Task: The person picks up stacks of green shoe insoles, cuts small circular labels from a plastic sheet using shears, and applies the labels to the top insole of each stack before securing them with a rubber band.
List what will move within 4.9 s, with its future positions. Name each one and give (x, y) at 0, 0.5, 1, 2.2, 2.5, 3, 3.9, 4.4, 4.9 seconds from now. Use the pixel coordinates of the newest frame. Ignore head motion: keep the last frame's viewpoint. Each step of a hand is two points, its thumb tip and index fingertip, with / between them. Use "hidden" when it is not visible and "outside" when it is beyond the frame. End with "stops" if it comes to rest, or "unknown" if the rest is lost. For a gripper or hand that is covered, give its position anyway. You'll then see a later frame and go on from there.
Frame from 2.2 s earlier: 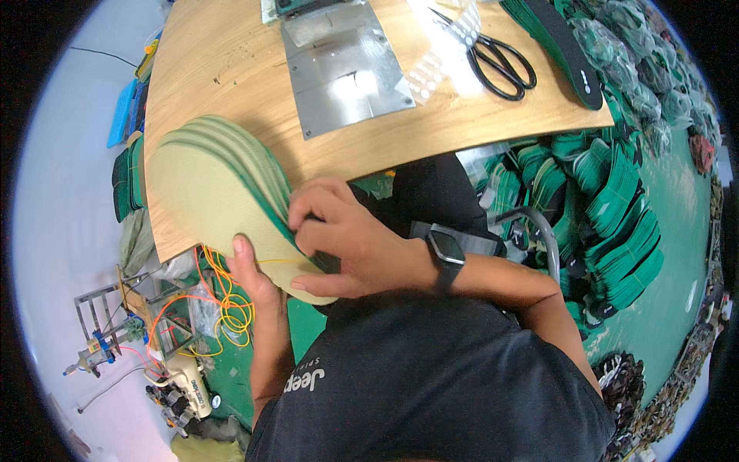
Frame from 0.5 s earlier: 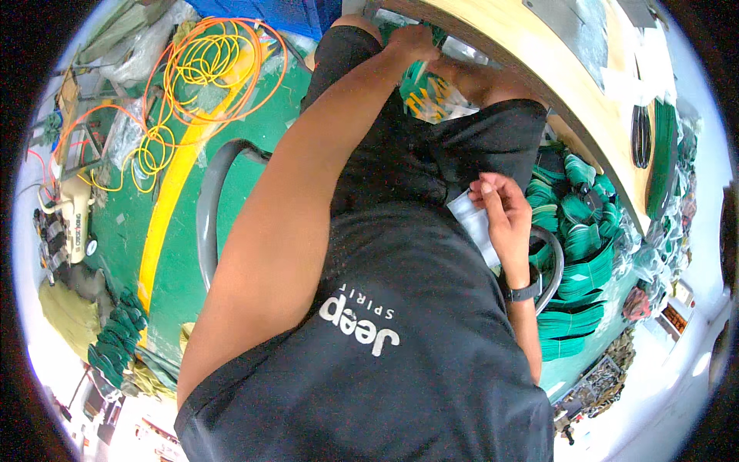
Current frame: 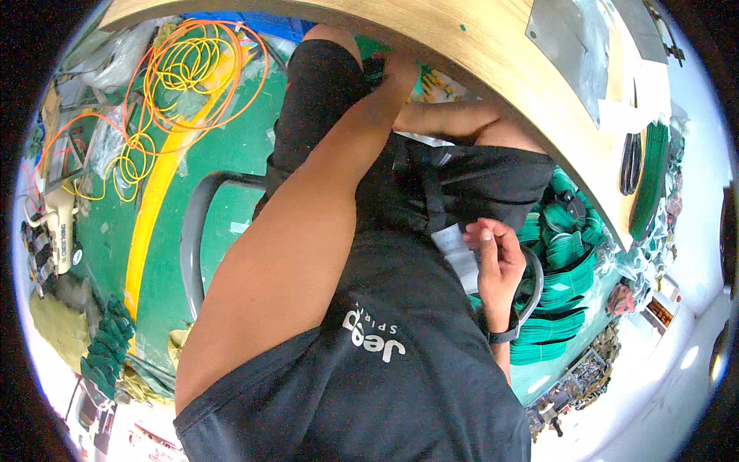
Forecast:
stack of green and black insoles: hidden (429, 102) (448, 93) (350, 167) (217, 168) (389, 164) outside outside outside
yellow rubber band: hidden hidden hidden hidden hidden hidden (635, 57) (625, 69) (629, 66)
left hand: (418, 73)/(414, 67) (430, 99)/(431, 92) (424, 111)/(435, 83) (346, 186)/(353, 154) (127, 205)/(171, 98) (377, 194)/(391, 166) unknown
right hand: (484, 231)/(481, 222) (491, 233)/(485, 224) (495, 233)/(491, 221) (379, 282)/(414, 267) (421, 349)/(428, 335) (457, 307)/(419, 189) (571, 97)/(613, 40) (561, 115)/(613, 47) (566, 80)/(608, 41)

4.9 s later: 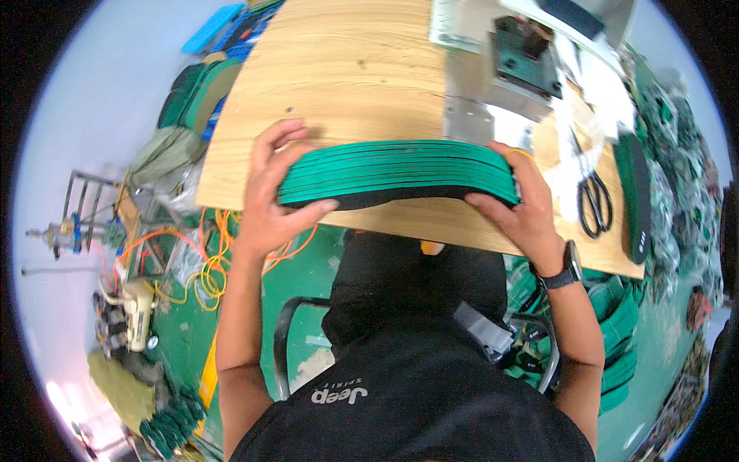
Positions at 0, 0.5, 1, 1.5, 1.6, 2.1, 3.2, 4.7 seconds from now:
stack of green and black insoles: (396, 173) (401, 181) (428, 180) (426, 180) (424, 181) (430, 182) (446, 114) (467, 118)
clear plastic label strip: (568, 173) (568, 173) (568, 173) (568, 173) (568, 173) (568, 173) (568, 173) (531, 144)
yellow rubber band: (518, 151) (524, 161) (541, 176) (540, 183) (541, 186) (547, 188) (548, 127) (607, 193)
left hand: (332, 201)/(320, 147) (331, 172)/(317, 124) (327, 161)/(334, 128) (346, 210)/(338, 128) (344, 209)/(337, 130) (337, 213)/(325, 118) (368, 133)/(353, 47) (595, 138)/(577, 122)
right hand: (472, 201)/(493, 147) (492, 202)/(505, 161) (495, 230)/(523, 159) (491, 230)/(515, 172) (492, 231)/(516, 175) (492, 228)/(522, 176) (499, 142)/(514, 119) (590, 209)/(594, 200)

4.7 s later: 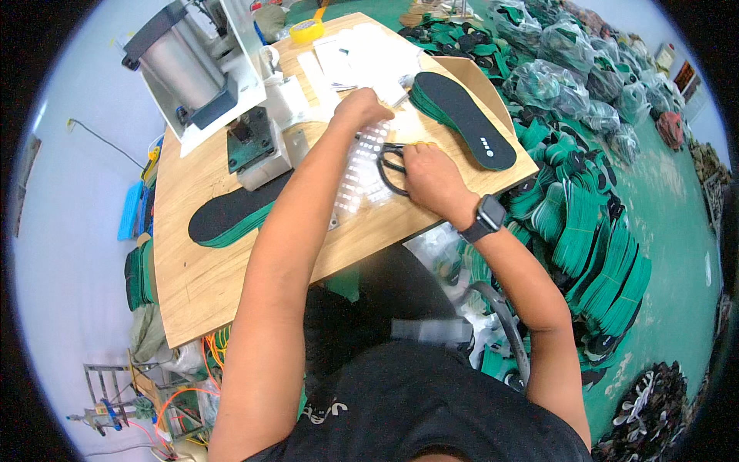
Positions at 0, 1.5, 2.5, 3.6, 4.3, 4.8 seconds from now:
stack of green and black insoles: (240, 211) (240, 211) (240, 211) (240, 211) (256, 204) (257, 206)
black shears: (393, 165) (369, 297) (425, 180) (414, 148) stops
clear plastic label strip: (364, 162) (319, 261) (362, 244) (338, 238) (326, 231) (330, 234)
left hand: (393, 113)/(374, 115) (317, 253)/(319, 253) (343, 268)/(346, 257) (235, 223)/(227, 199) (263, 220)/(246, 185) (262, 224)/(248, 186)
right hand: (419, 172)/(416, 162) (389, 350)/(363, 289) (420, 206)/(433, 177) (310, 230)/(307, 242) (294, 198)/(293, 207) (296, 196)/(294, 206)

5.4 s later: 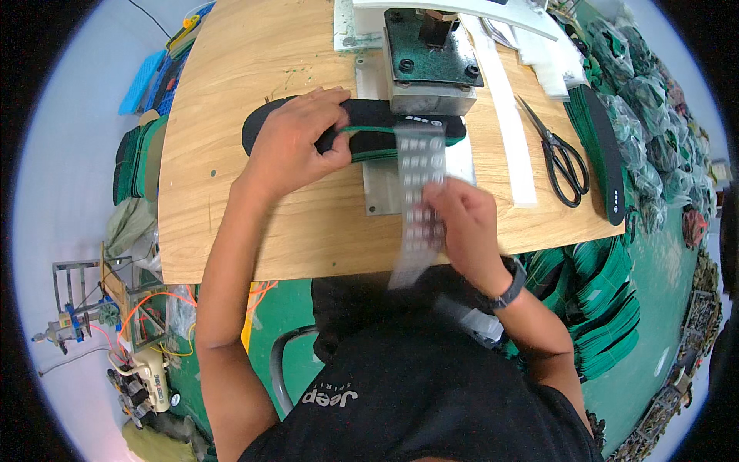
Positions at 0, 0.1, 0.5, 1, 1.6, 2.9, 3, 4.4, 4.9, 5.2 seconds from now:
stack of green and black insoles: (356, 128) (356, 129) (352, 129) (356, 132) (357, 126) (358, 125) (358, 124) (357, 123) (347, 123) (337, 127)
clear plastic label strip: (420, 202) (423, 213) (428, 198) (427, 201) (426, 204) (429, 204) (434, 204) (430, 206) (452, 192) (428, 198)
left hand: (345, 136)/(345, 114) (340, 126)/(336, 117) (314, 119)/(315, 120) (322, 127)/(325, 117) (369, 147)/(359, 96) (371, 147)/(359, 104) (372, 149)/(357, 103) (370, 143)/(354, 106) (332, 116)/(323, 111) (300, 103)/(297, 110)
right hand: (431, 186)/(419, 200) (433, 215)/(421, 229) (435, 154)/(428, 167) (433, 147)/(426, 162) (444, 152)/(433, 170) (448, 139)/(435, 162) (450, 140)/(437, 162) (438, 147)/(429, 172) (479, 144)/(465, 155) (440, 151)/(433, 174)

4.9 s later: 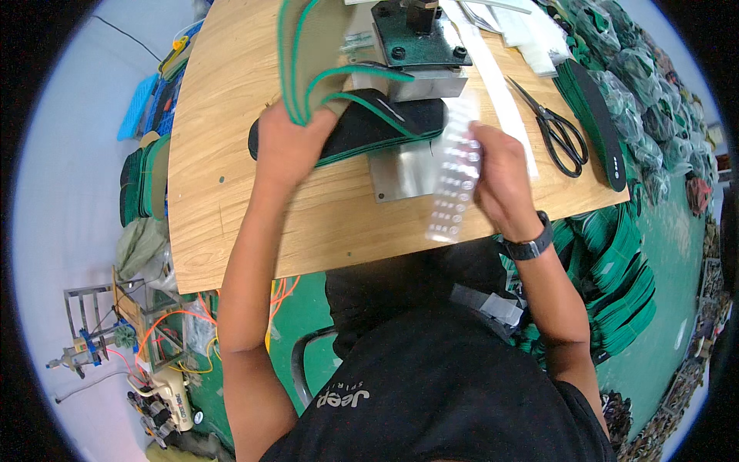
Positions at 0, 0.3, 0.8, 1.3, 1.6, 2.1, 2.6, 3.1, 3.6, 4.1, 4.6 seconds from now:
stack of green and black insoles: (346, 115) (338, 120) (346, 119) (353, 114) (336, 119) (339, 120) (356, 112) (333, 119) (331, 120) (356, 111) (353, 114)
clear plastic label strip: (455, 171) (433, 179) (430, 182) (455, 174) (426, 174) (430, 173) (429, 179) (427, 170) (428, 168) (428, 176) (442, 160)
left hand: (332, 111)/(323, 108) (300, 101)/(298, 108) (327, 112)/(315, 109) (359, 136)/(345, 102) (306, 97)/(306, 105) (308, 98)/(306, 107) (359, 142)/(344, 84) (304, 107)/(304, 106) (308, 110)/(302, 119) (355, 142)/(344, 86) (341, 132)/(326, 98)
right hand: (475, 123)/(463, 134) (438, 133)/(434, 156) (433, 130)/(430, 160) (469, 130)/(458, 147) (433, 132)/(432, 155) (433, 134)/(435, 158) (435, 134)/(437, 160) (431, 136)/(431, 159) (431, 139)/(436, 161) (431, 141)/(435, 165) (456, 126)/(451, 144)

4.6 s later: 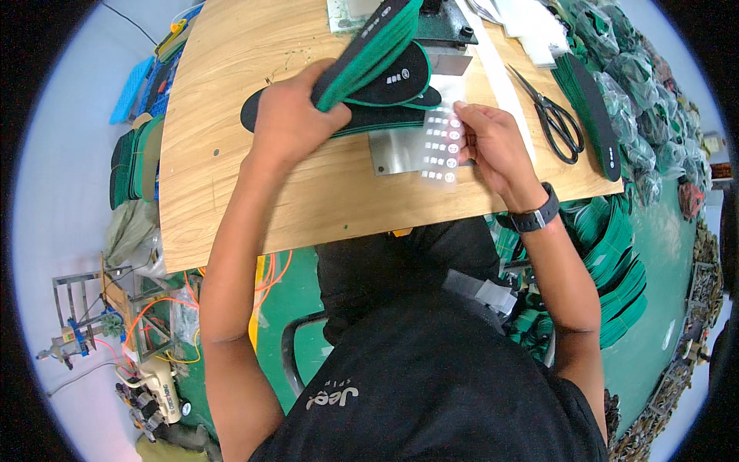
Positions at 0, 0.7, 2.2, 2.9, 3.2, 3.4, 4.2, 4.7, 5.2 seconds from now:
stack of green and black insoles: (354, 90) (325, 97) (357, 87) (323, 96) (320, 96) (321, 95) (338, 84) (334, 83) (324, 86)
clear plastic label strip: (442, 139) (426, 141) (423, 145) (420, 136) stops
left hand: (342, 107)/(329, 73) (308, 84)/(303, 75) (356, 120)/(336, 55) (309, 83)/(299, 75) (303, 79)/(295, 77) (305, 77)/(297, 77) (334, 100)/(313, 68) (320, 87)/(301, 65) (321, 95)/(284, 63)
right hand: (457, 106)/(452, 123) (433, 115)/(435, 139) (431, 121)/(438, 143) (429, 117)/(433, 140) (427, 121)/(433, 144) (428, 120)/(434, 143) (429, 116)/(438, 144) (432, 118)/(440, 142) (430, 123)/(440, 147)

